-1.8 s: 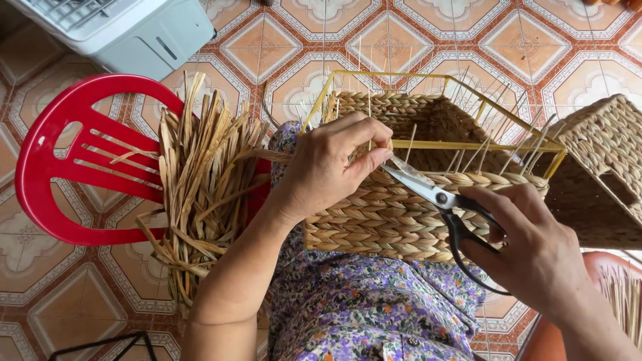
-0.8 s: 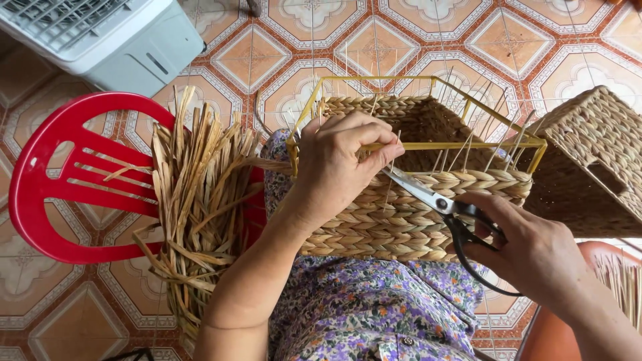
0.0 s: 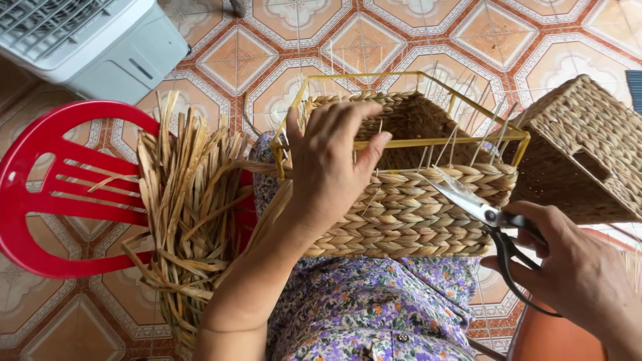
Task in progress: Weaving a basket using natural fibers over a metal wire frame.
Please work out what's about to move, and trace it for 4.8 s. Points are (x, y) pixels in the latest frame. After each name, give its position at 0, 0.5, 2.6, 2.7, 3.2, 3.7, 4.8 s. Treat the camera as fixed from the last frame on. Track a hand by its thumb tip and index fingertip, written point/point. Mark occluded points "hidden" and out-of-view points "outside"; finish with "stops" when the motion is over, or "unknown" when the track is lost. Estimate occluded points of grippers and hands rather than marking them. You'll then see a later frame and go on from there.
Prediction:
black-handled scissors: (494, 220) (521, 191) hidden (599, 330) stops
left hand: (391, 137)/(377, 117) (428, 158)/(418, 155) (347, 198)/(358, 180) (343, 196)/(356, 176) (336, 197)/(346, 171) (336, 196)/(344, 168) (327, 212)/(338, 201)
right hand: (487, 261)/(506, 211) (478, 237)/(491, 192) unknown

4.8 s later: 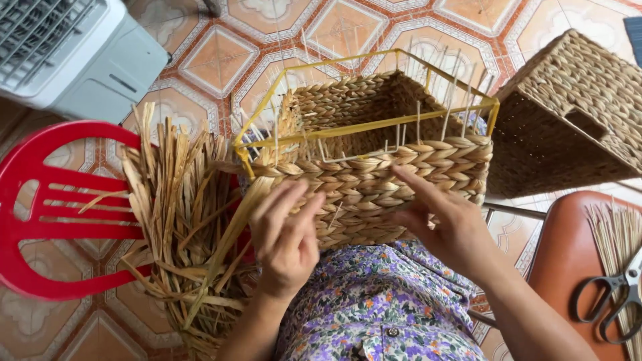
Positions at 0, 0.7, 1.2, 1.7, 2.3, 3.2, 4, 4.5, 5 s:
black-handled scissors: (624, 287) (641, 274) (639, 286) stops
long dried fiber strand: hidden hidden outside outside (410, 217) (431, 245) (496, 231) (425, 221) (320, 161)
left hand: (306, 205)/(314, 193) (256, 229)/(219, 201) unknown
right hand: (402, 219)/(409, 164) (610, 288)/(629, 288) outside outside (433, 243)/(445, 212) (422, 220)/(422, 213) (523, 187)/(521, 182) unknown

